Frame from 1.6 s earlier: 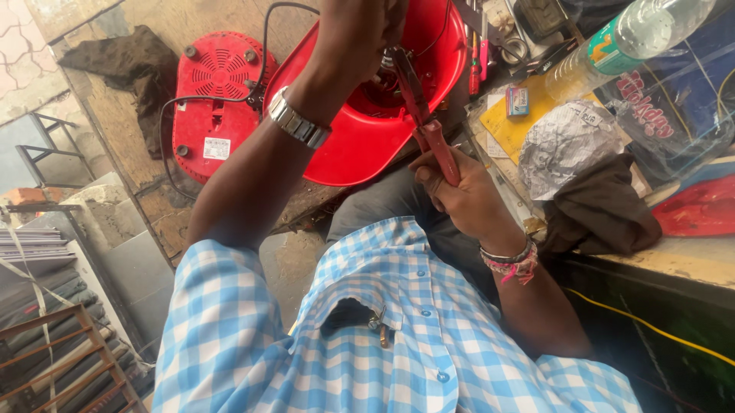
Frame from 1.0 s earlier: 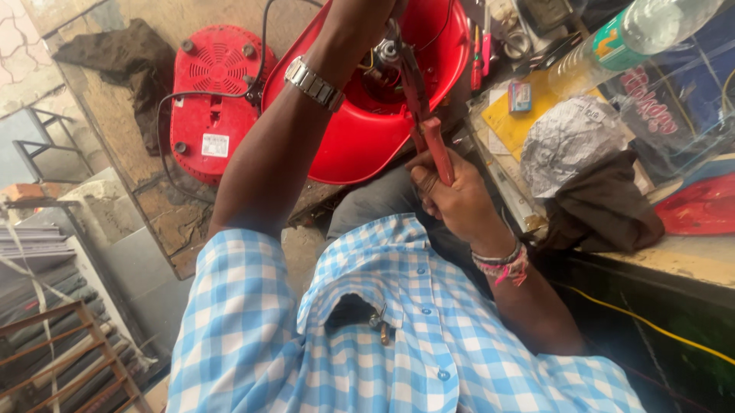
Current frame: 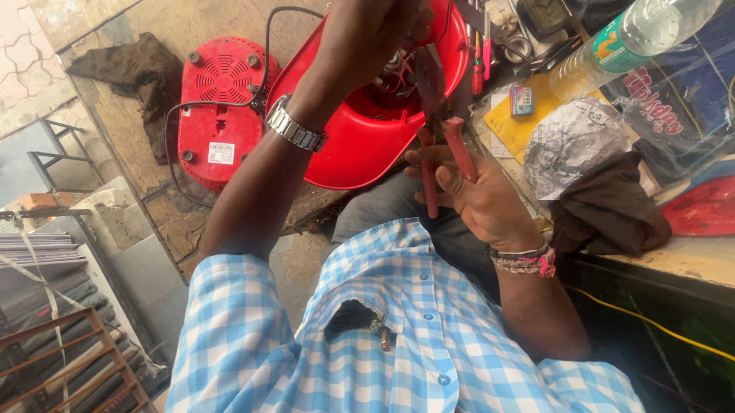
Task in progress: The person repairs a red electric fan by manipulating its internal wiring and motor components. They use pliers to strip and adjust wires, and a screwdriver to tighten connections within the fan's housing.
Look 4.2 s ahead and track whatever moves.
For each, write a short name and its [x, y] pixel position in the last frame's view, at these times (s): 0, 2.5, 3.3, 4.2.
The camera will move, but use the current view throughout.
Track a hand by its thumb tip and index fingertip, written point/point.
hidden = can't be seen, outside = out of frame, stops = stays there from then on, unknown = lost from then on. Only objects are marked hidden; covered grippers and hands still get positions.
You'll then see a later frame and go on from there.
red-handled pliers: [438, 122] [491, 151] [481, 121] [474, 115]
dark grey power cable with wire ends: hidden hidden [448, 41] [429, 51]
right hand: [443, 169]/[421, 153] [498, 199]/[478, 202] [478, 165]/[472, 128] [468, 163]/[449, 142]

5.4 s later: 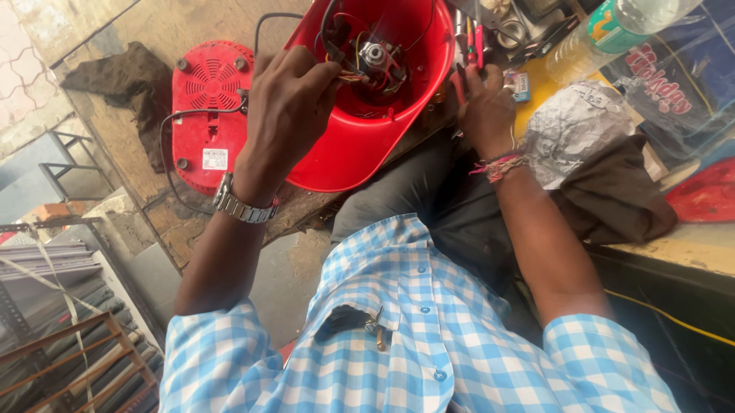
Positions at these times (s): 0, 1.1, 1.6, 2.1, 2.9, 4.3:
red-handled pliers: [465, 78] [434, 106] [434, 106] [434, 106] [434, 106] hidden
dark grey power cable with wire ends: [330, 48] [418, 15] [422, 19] [420, 25] [420, 36] [436, 33]
thin coloured motor wires: [345, 46] [348, 59] [326, 68] [336, 45] [350, 54] [348, 62]
left hand: [341, 79]/[339, 72] [339, 64]/[336, 63] [300, 39]/[274, 14] [334, 37]/[338, 31] [359, 49]/[362, 48] [336, 44]/[333, 39]
right hand: [468, 99]/[469, 72] [444, 22]/[456, 0] [393, 47]/[394, 32] [382, 66]/[389, 48] [380, 61]/[379, 54] [356, 54]/[361, 47]

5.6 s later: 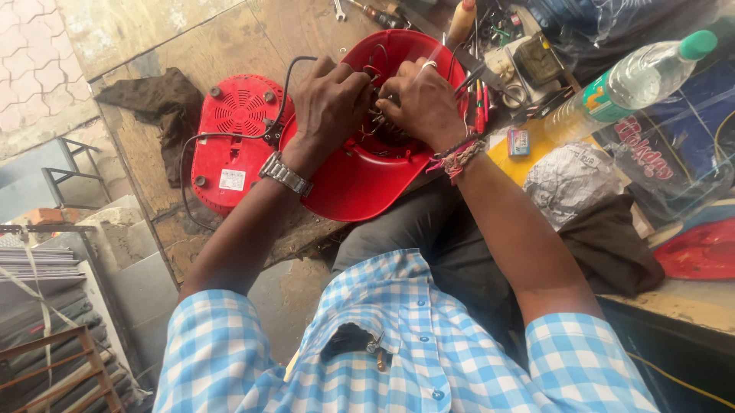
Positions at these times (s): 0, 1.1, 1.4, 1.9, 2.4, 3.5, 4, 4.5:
left hand: [369, 88]/[363, 88] [371, 94]/[369, 90] [370, 93]/[367, 89] [369, 95]/[367, 90] [370, 94]/[368, 90] [375, 99]/[373, 91] [374, 96]/[371, 89] [375, 106]/[377, 101]
right hand: [376, 105]/[385, 97] [387, 106]/[396, 94] [387, 105]/[390, 97] [388, 106]/[389, 99] [385, 105]/[399, 95] [395, 91]/[390, 85] [390, 96]/[383, 87] [393, 101]/[389, 94]

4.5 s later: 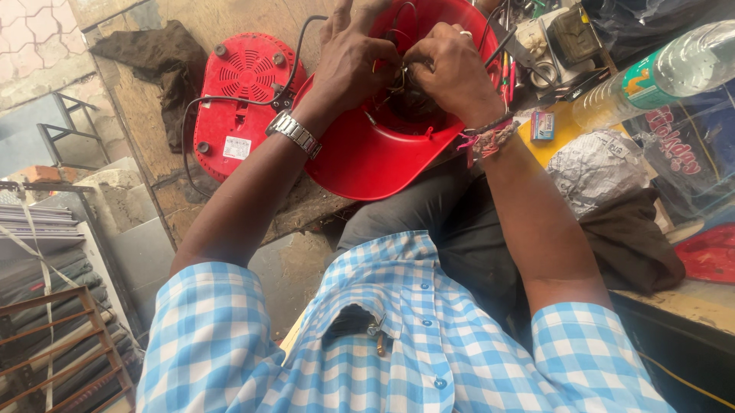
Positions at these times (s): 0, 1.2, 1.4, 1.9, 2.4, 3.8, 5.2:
dark grey power cable with wire ends: [489, 60] [491, 61] [489, 63] [491, 61] [490, 61] [489, 60] [463, 76]
right hand: [412, 66]/[408, 57] [408, 70]/[413, 61] [406, 71]/[412, 60] [413, 71]/[410, 59] [409, 71]/[414, 60] [406, 71]/[415, 60] [502, 94]/[510, 79]

